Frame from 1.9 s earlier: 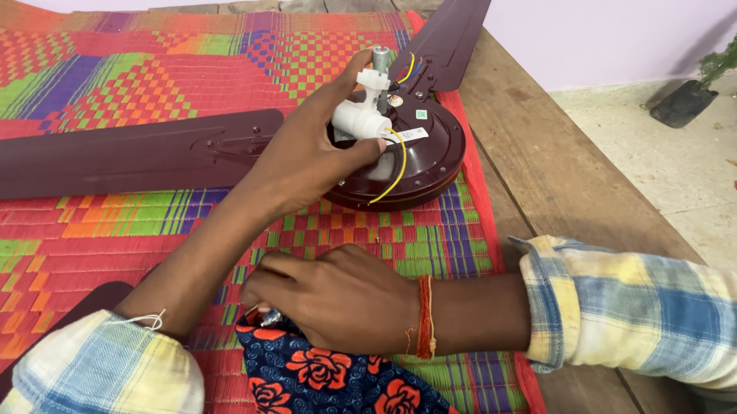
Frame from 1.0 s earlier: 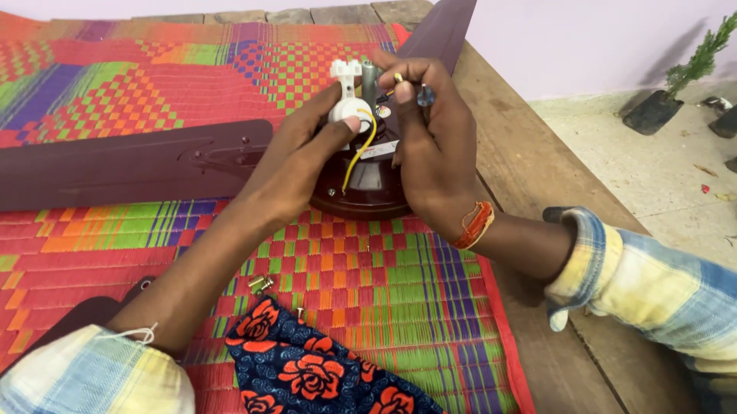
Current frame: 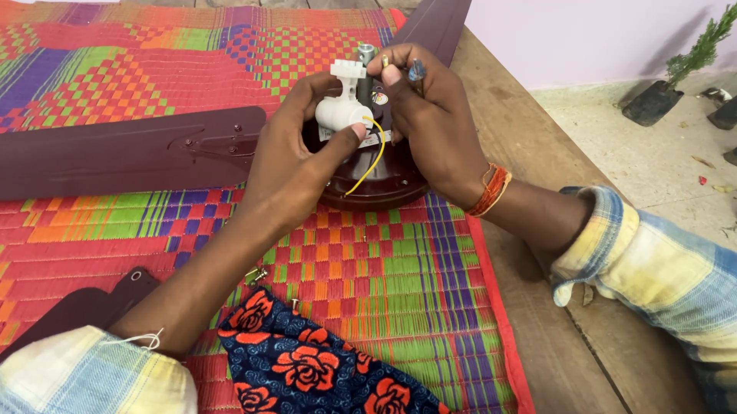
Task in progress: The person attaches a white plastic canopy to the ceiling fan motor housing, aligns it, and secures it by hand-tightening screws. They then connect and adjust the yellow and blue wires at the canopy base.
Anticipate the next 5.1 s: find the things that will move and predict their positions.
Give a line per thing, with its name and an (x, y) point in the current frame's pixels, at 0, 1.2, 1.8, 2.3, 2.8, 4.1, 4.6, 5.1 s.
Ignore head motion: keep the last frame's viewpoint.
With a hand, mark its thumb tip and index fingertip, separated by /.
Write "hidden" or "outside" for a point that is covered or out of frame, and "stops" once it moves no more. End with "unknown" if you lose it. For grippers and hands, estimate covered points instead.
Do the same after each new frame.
white capacitor with plastic holder and wires: (343, 113) (355, 114) (355, 118) (357, 123) (354, 123) (357, 118) (347, 126) (347, 119)
small blue-handled screwdriver: (416, 72) (430, 119) (426, 126) (431, 124) (430, 120) (433, 177) (436, 218) (432, 218)
long metal screw: (385, 61) (390, 109) (386, 113) (386, 117) (383, 113) hidden hidden hidden
left hand: (364, 130)/(343, 79) (380, 136)/(344, 73) (375, 143)/(346, 80) (377, 149)/(348, 95) (369, 149)/(359, 98) (354, 147)/(349, 86) (347, 181)/(368, 122) (350, 183)/(367, 118)
right hand: (388, 65)/(373, 75) (399, 116)/(400, 105) (396, 124)/(404, 117) (394, 126)/(397, 118) (391, 126)/(395, 110) (398, 155)/(379, 123) (412, 206)/(381, 147) (402, 207)/(375, 144)

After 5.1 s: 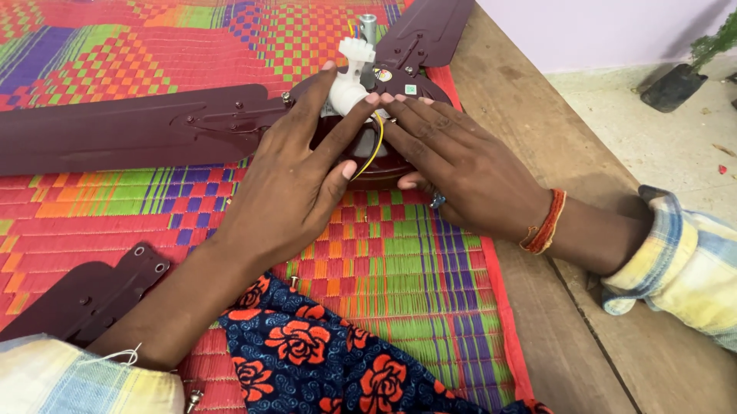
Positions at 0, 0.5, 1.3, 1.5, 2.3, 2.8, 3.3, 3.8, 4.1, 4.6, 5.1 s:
white capacitor with plastic holder and wires: (349, 94) (348, 94) (357, 82) (351, 87) (358, 83) (362, 78) (360, 75) (361, 72) (360, 75) (361, 76) (357, 85)
small blue-handled screwdriver: (438, 201) (437, 201) (418, 214) (421, 204) (420, 191) (425, 186) (422, 193) (422, 188) (424, 188) (424, 188) (435, 187)
left hand: (352, 163)/(371, 93) (355, 163)/(371, 92) (362, 157)/(382, 81) (356, 166)/(375, 88) (365, 174)/(378, 88) (373, 169)/(384, 81) (372, 167)/(382, 75) (370, 166)/(379, 75) (371, 167)/(380, 77) (370, 169)/(379, 76) (358, 187)/(375, 90)
right hand: (406, 189)/(378, 122) (403, 186)/(380, 118) (415, 194)/(401, 115) (404, 182)/(402, 101) (417, 189)/(406, 98) (409, 179)/(408, 89) (391, 178)/(399, 93) (395, 179)/(397, 91) (399, 175)/(394, 92) (419, 179)/(405, 85) (407, 170)/(392, 99)

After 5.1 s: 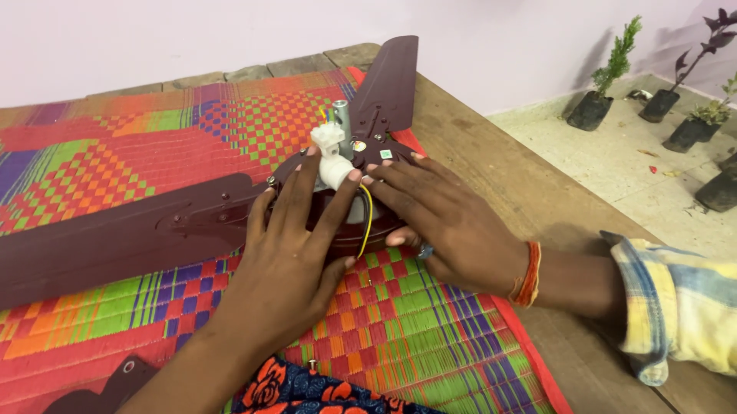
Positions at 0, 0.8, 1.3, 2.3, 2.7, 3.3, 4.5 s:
white capacitor with plastic holder and wires: (335, 170) (337, 170) (339, 170) (352, 167) stops
small blue-handled screwdriver: (425, 251) (446, 306) (467, 305) (377, 295) stops
left hand: (350, 261)/(354, 173) (359, 261)/(355, 172) (363, 266)/(359, 172) (362, 263)/(358, 174) (371, 262)/(350, 167) (369, 269)/(361, 175) (322, 255)/(361, 185)
right hand: (394, 236)/(369, 177) (391, 289)/(359, 258) (448, 372)/(362, 213) (432, 339)/(377, 223) (382, 292)/(366, 172) (389, 266)/(369, 178) (372, 257)/(373, 161)

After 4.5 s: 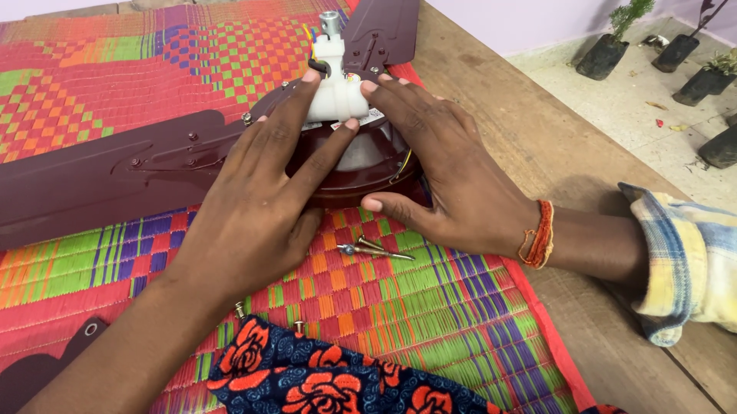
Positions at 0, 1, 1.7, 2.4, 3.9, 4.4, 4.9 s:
small blue-handled screwdriver: (372, 252) (364, 268) (414, 74) (422, 90) (401, 140) (390, 145) (395, 148)
left hand: (308, 206)/(354, 121) (323, 207)/(353, 122) (331, 219)/(353, 121) (329, 218)/(353, 124) (326, 213)/(368, 134) (324, 207)/(364, 133) (326, 209)/(362, 135)
right hand: (366, 209)/(369, 88) (385, 269)/(369, 250) (403, 149)/(396, 76) (426, 126)/(408, 102) (407, 145)/(393, 116) (394, 160)/(390, 117) (414, 147)/(400, 128)

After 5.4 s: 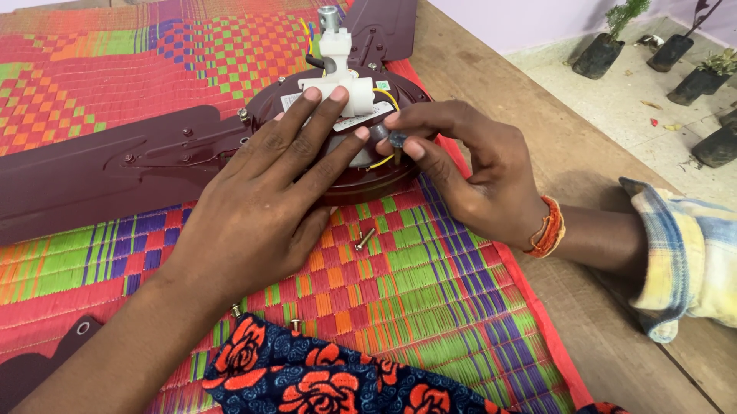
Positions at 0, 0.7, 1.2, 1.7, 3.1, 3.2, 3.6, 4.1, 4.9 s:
left hand: (324, 206)/(365, 128) (340, 201)/(363, 131) stops

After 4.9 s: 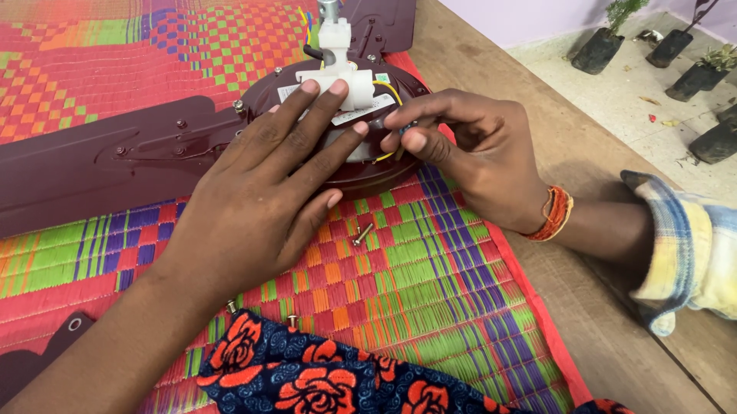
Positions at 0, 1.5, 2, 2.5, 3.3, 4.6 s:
right hand: (410, 138)/(395, 120) (411, 139)/(392, 103) (412, 133)/(402, 117) (414, 132)/(404, 119) (396, 134)/(407, 112) (399, 142)/(403, 129)

